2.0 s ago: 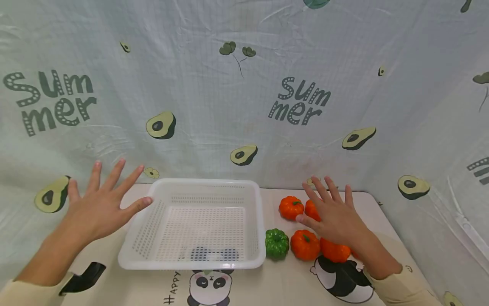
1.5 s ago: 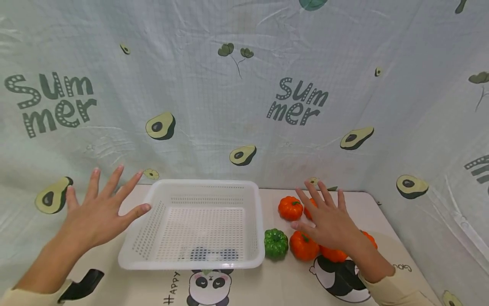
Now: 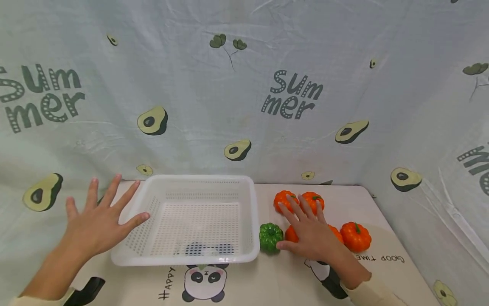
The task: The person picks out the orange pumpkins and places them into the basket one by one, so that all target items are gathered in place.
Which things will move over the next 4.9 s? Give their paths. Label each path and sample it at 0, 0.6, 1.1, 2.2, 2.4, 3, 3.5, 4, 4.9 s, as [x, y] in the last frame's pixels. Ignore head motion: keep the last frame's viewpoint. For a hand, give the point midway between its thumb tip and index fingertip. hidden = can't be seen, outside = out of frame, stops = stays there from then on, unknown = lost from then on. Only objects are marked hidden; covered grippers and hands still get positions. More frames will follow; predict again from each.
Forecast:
orange toy pumpkin: [294, 235] [294, 235] [294, 235] [294, 235] [294, 235] [300, 237] [302, 235] [305, 232] [296, 229]
left hand: [140, 195] [139, 204] [134, 209] [125, 215] [124, 217] [127, 218] stops
right hand: [275, 222] [276, 229] [283, 234] [296, 237] [296, 238] [297, 239] [299, 237] [301, 232] [294, 229]

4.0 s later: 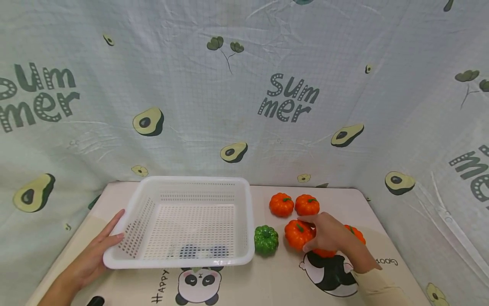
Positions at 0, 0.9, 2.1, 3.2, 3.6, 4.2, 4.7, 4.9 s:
orange toy pumpkin: [300, 235] [291, 232] [275, 225] [260, 216] [252, 215] [238, 212] [227, 209] [225, 208]
right hand: [296, 235] [290, 231] [273, 224] [257, 216] [249, 215] [235, 212] [225, 208] [222, 208]

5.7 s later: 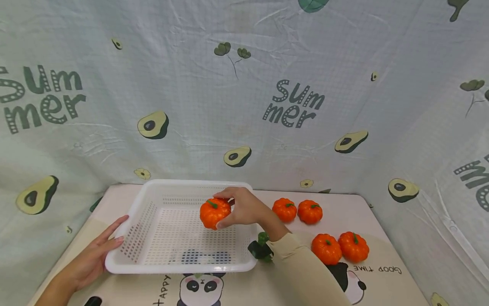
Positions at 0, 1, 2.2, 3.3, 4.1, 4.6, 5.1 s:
orange toy pumpkin: [215, 213] [202, 209] [187, 202] [183, 200] [177, 202] [176, 204] [177, 206]
right hand: [210, 212] [198, 207] [182, 200] [179, 198] [173, 200] [172, 203] [173, 205]

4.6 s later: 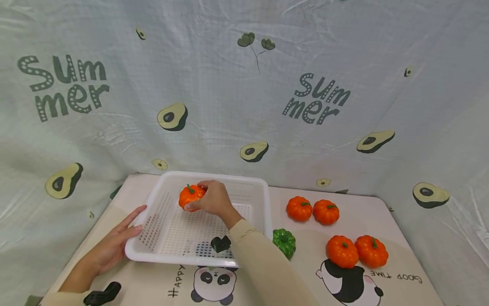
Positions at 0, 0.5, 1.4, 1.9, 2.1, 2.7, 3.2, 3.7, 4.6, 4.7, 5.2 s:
orange toy pumpkin: [193, 197] [194, 199] [194, 203] [193, 207] stops
right hand: [188, 196] [189, 197] [189, 201] [189, 204] [189, 206] [191, 203] [194, 195] [205, 195] [242, 204] [247, 206] [271, 210]

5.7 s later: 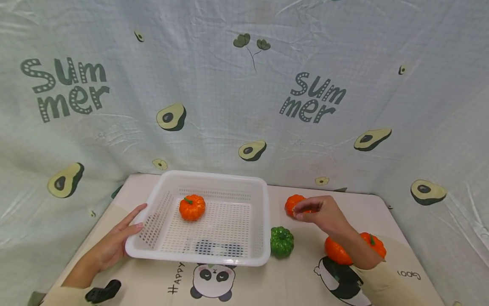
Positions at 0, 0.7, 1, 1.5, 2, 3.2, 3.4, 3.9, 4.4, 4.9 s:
orange toy pumpkin: [338, 251] [338, 251] [338, 251] [338, 251] [341, 248] [337, 248] [336, 248] [333, 247] [327, 243] [320, 242]
right hand: [292, 212] [322, 224] [333, 229] [341, 236] [338, 242] [330, 245] [328, 244] [325, 243] [319, 238] [313, 238]

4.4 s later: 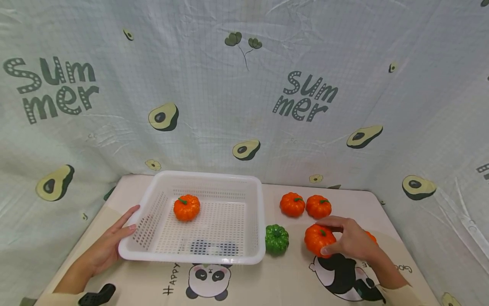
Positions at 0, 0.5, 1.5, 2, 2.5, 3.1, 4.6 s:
orange toy pumpkin: [320, 241] [314, 239] [297, 233] [290, 229] [280, 224] [264, 218] [232, 207]
right hand: [313, 236] [308, 235] [291, 229] [284, 224] [274, 220] [257, 214] [226, 202]

